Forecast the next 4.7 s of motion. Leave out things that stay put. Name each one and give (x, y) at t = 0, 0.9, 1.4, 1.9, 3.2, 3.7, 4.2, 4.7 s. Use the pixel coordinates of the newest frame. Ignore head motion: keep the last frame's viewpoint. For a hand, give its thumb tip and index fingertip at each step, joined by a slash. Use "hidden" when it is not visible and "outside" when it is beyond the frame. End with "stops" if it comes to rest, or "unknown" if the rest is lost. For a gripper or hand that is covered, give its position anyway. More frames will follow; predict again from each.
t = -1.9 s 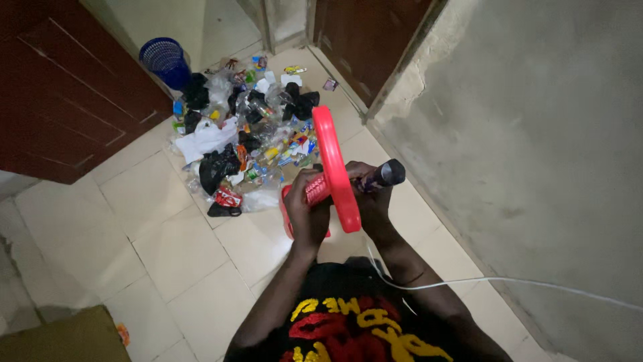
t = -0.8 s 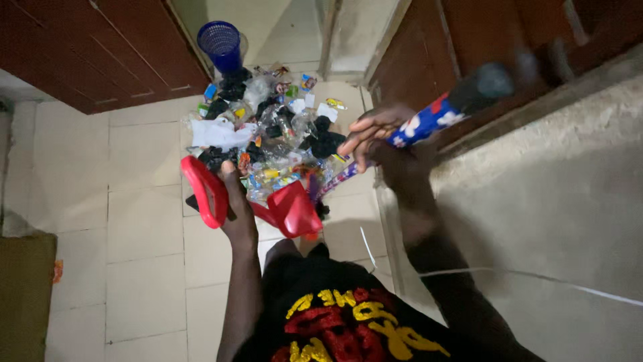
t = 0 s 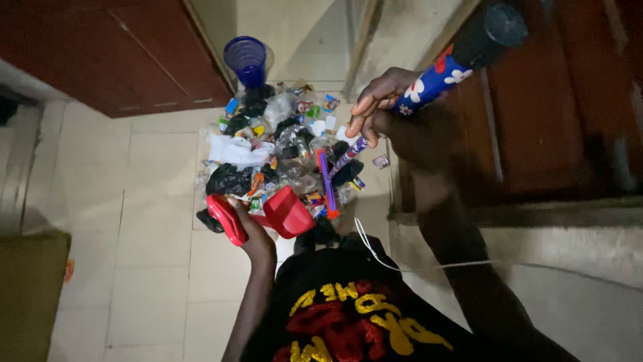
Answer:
red long-handled dustpan: (261, 220) (283, 242) (276, 238) (276, 239) (272, 256) (271, 268) (276, 267) (276, 271)
broom with blue floral handle: (367, 139) (364, 137) (358, 151) (357, 165) (340, 185) (338, 185) (335, 190) (331, 201)
left hand: (234, 203)/(239, 200) (252, 235)/(254, 240) (257, 234)/(255, 239) (269, 234)/(256, 239) (261, 259)/(252, 261) (260, 277)/(252, 279) (266, 273)/(246, 282) (262, 272)/(264, 272)
right hand: (372, 116)/(367, 107) (349, 112)/(351, 114) (347, 127)/(349, 129) (344, 152)/(345, 156) (323, 179)/(324, 184) (320, 179)/(320, 183) (316, 188)/(315, 192) (310, 197)/(309, 207)

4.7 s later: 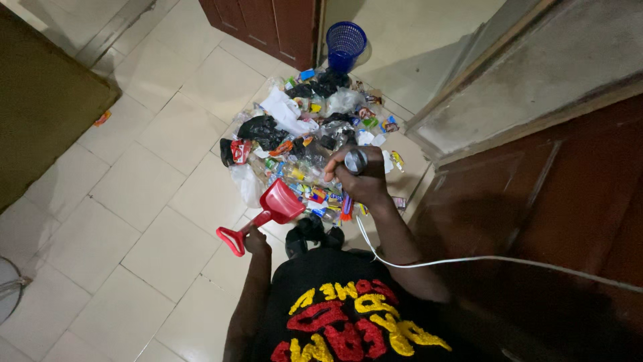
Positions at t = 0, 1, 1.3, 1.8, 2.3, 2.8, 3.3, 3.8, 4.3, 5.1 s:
red long-handled dustpan: (258, 221) (111, 350) stops
broom with blue floral handle: (352, 175) (330, 187) (327, 187) (332, 191) (255, 231) (161, 318) outside outside outside outside
left hand: (247, 214)/(248, 216) (275, 155)/(309, 137) (277, 157)/(303, 133) (272, 167)/(291, 139) (178, 249)/(182, 181) outside/(41, 294) outside outside outside outside
right hand: (337, 162)/(332, 168) (313, 180)/(313, 174) (313, 170)/(314, 175) (311, 177)/(312, 181) (243, 207)/(236, 207) (135, 306)/(130, 317) outside outside outside outside

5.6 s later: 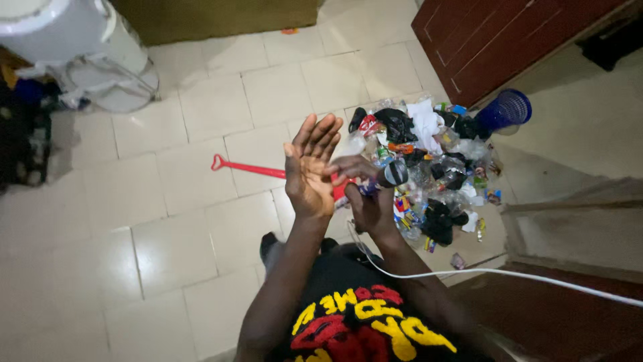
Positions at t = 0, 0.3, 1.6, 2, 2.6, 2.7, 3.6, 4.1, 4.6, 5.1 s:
broom with blue floral handle: (370, 186) (321, 202) (393, 228) (407, 226) (420, 187) (413, 191) (396, 169) (372, 154) (352, 156) (342, 162)
left hand: (284, 149)/(314, 117) (264, 155)/(300, 135) (378, 196)/(394, 200) (389, 207)/(402, 211) (400, 170)/(411, 183) (399, 172)/(408, 185) (391, 169)/(396, 169) (370, 160)/(375, 162) (351, 150)/(352, 154) (339, 155)/(335, 157)
right hand: (342, 183)/(341, 181) (311, 189)/(308, 185) (386, 216)/(380, 219) (397, 216)/(393, 220) (409, 176)/(405, 179) (405, 177)/(402, 181) (392, 159)/(390, 162) (368, 157)/(368, 161) (349, 158)/(348, 162) (339, 164)/(338, 168)

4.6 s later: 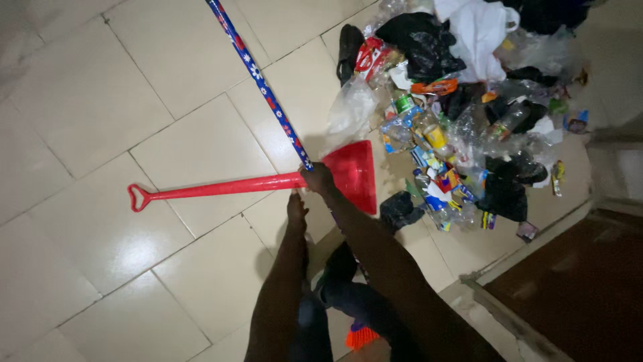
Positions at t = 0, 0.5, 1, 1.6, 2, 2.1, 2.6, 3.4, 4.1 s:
red long-handled dustpan: (263, 184) (263, 184) (260, 180) (254, 178) (253, 185) (255, 188) (286, 215) (394, 208) (490, 253)
broom with blue floral handle: (306, 164) (296, 168) (294, 180) (298, 183) (318, 203) (325, 218) (418, 300) outside outside
left hand: (295, 175)/(300, 174) (282, 173)/(278, 175) (279, 158)/(278, 168) (272, 171)/(276, 173) (293, 189)/(293, 193) (292, 203)/(291, 201) (303, 272)/(305, 289) outside outside
right hand: (301, 170)/(302, 174) (291, 173)/(292, 177) (289, 186)/(292, 184) (294, 188)/(293, 185) (305, 215)/(311, 201) (314, 228)/(321, 212) (409, 307)/(414, 277) outside outside

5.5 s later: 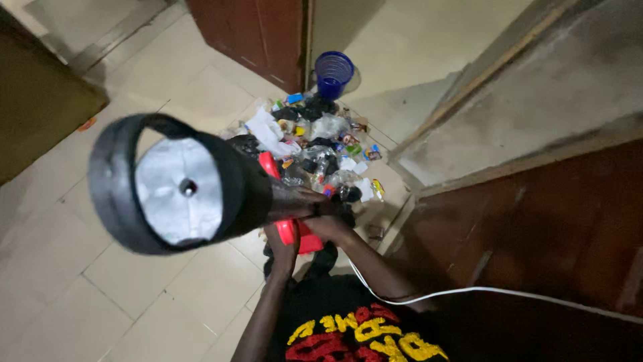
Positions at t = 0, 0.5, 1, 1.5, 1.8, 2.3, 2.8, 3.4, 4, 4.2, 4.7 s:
red long-handled dustpan: (293, 226) (277, 226) (293, 237) (299, 243) (302, 246) (291, 245) (286, 247) (282, 245) (280, 246) (280, 246) (274, 251)
broom with blue floral handle: (291, 201) (346, 199) (335, 224) (341, 229) (336, 236) (337, 233) (340, 237) (334, 239) (332, 240) (332, 240) (307, 239)
left hand: (293, 220)/(281, 209) (279, 213)/(280, 212) (290, 229)/(290, 214) (301, 231)/(300, 227) (303, 232)/(303, 224) (292, 231)/(291, 224) (287, 235)/(288, 228) (282, 237)/(280, 224) (280, 239)/(279, 227) (280, 239)/(278, 227) (274, 245)/(270, 228)
right hand: (295, 211)/(291, 197) (321, 193)/(321, 198) (310, 225)/(310, 227) (322, 230)/(326, 224) (311, 237)/(310, 232) (311, 232)/(312, 230) (315, 230)/(327, 239) (309, 231)/(316, 241) (308, 233)/(309, 239) (307, 234)/(311, 241) (282, 235)/(285, 239)

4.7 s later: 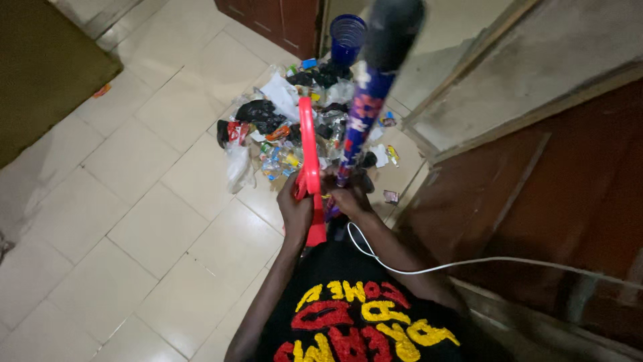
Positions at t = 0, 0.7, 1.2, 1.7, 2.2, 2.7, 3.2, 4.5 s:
red long-handled dustpan: (309, 191) (225, 257) outside outside outside outside outside outside
broom with blue floral handle: (343, 180) (223, 232) (170, 313) outside outside outside outside outside
left hand: (310, 186)/(306, 169) (216, 244)/(210, 243) outside outside outside outside outside outside
right hand: (319, 175)/(320, 181) (212, 243)/(231, 238) (161, 340)/(179, 322) outside outside outside outside outside

